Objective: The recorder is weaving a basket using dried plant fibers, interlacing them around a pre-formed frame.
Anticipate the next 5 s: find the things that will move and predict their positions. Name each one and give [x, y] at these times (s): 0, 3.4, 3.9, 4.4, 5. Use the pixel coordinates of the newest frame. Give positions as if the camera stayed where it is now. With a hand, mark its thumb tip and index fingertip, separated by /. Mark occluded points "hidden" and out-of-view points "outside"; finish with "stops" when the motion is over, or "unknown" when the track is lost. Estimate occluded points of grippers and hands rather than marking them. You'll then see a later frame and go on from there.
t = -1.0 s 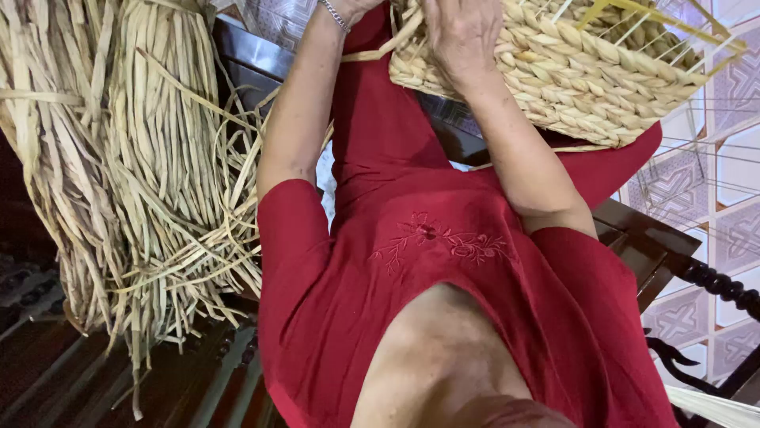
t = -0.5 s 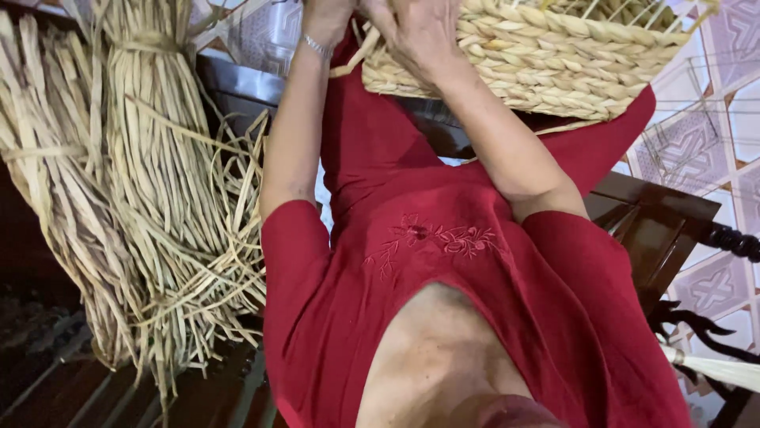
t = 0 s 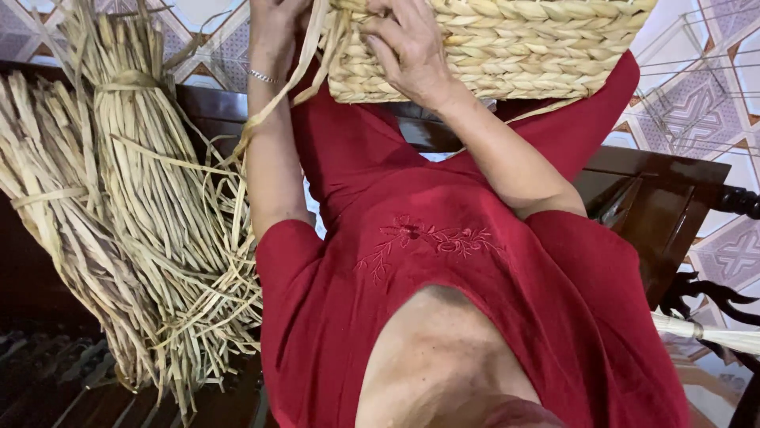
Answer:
woven fiber basket on yellow frame: [493, 42] [494, 28] [483, 34] [469, 42] [462, 86]
right hand: [371, 39]/[373, 29] outside unknown

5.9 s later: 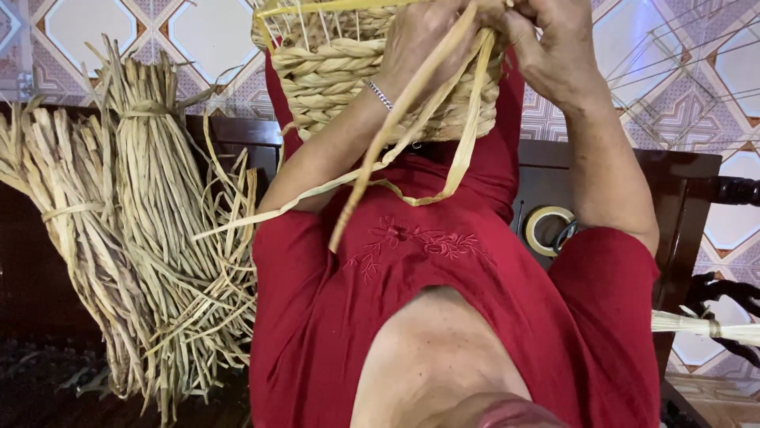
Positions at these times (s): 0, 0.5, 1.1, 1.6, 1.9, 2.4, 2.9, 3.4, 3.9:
woven fiber basket on yellow frame: [380, 62] [382, 66] [384, 72] [384, 77] [377, 79] [377, 80] [385, 81] stops
left hand: [473, 18]/[468, 5] [417, 45]/[420, 17] [417, 102]/[422, 59] [422, 65]/[420, 55] [418, 59]/[412, 19] [443, 79]/[446, 62] [350, 63]/[357, 48] [272, 81]/[266, 73] [401, 138]/[399, 119]
right hand: [506, 17]/[500, 14] [481, 31]/[474, 24] [485, 6]/[488, 4] [485, 44]/[465, 22] [476, 34]/[466, 34] [472, 26]/[459, 19] [457, 39]/[449, 32] [472, 26]/[465, 17] [485, 64]/[456, 49]

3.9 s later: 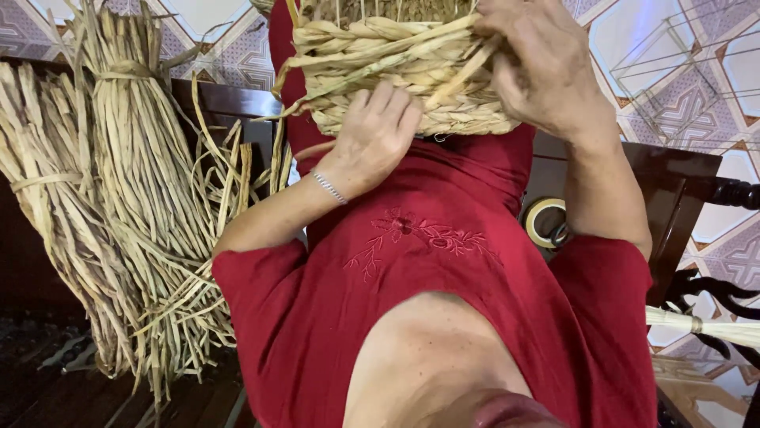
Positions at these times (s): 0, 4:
woven fiber basket on yellow frame: [406, 62] [423, 61]
left hand: [412, 121]/[413, 100] [414, 50]/[408, 40]
right hand: [517, 47]/[490, 28] [517, 341]/[525, 341]

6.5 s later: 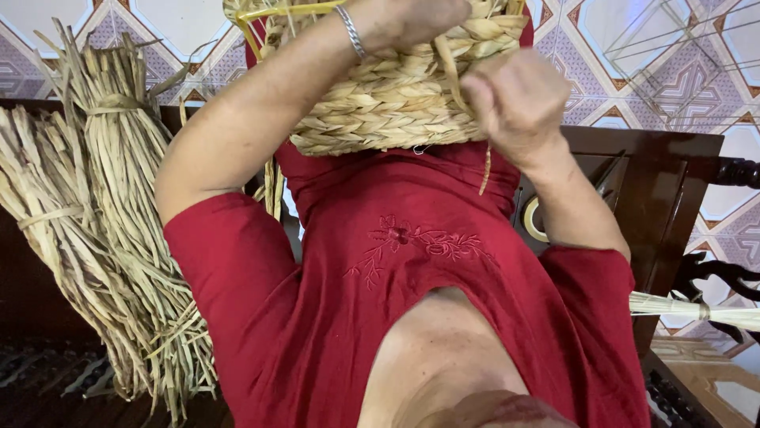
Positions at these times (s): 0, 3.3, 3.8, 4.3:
woven fiber basket on yellow frame: [398, 74] [378, 80] stops
left hand: [466, 4]/[449, 22] [463, 49]/[471, 32] unknown
right hand: [464, 76]/[480, 76] [532, 20]/[530, 29] [511, 18]/[518, 26] [505, 39]/[518, 48]

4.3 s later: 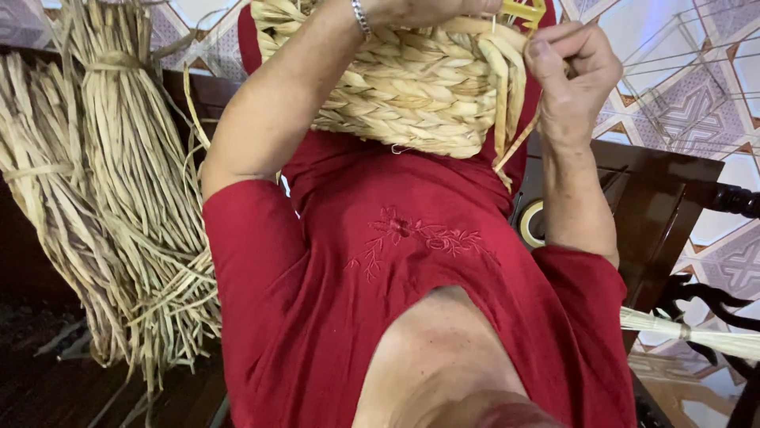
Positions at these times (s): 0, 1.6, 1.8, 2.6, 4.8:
woven fiber basket on yellow frame: [398, 71] [426, 59] [426, 61] [373, 73] [379, 67]
dried tan fiber strand: hidden hidden hidden [618, 154] [562, 53]
right hand: [540, 43]/[552, 54] [543, 58]/[548, 25] [543, 58]/[544, 24] [721, 132]/[698, 86] [641, 109]/[626, 96]

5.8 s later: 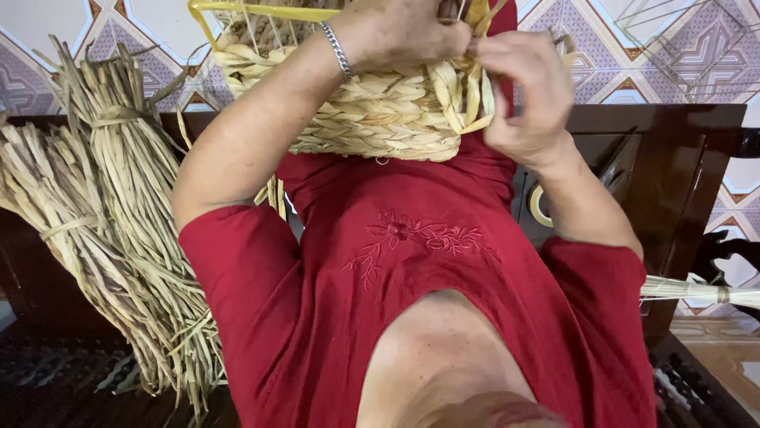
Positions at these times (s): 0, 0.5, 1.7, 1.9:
dried tan fiber strand: [489, 26] [504, 85] [512, 83] [515, 78]
left hand: [460, 29]/[449, 24] [467, 41]/[457, 22] [477, 42]/[464, 42] [474, 43]/[469, 34]
right hand: [472, 85]/[484, 56] [486, 54]/[473, 36] [599, 47]/[588, 55] [615, 54]/[594, 45]

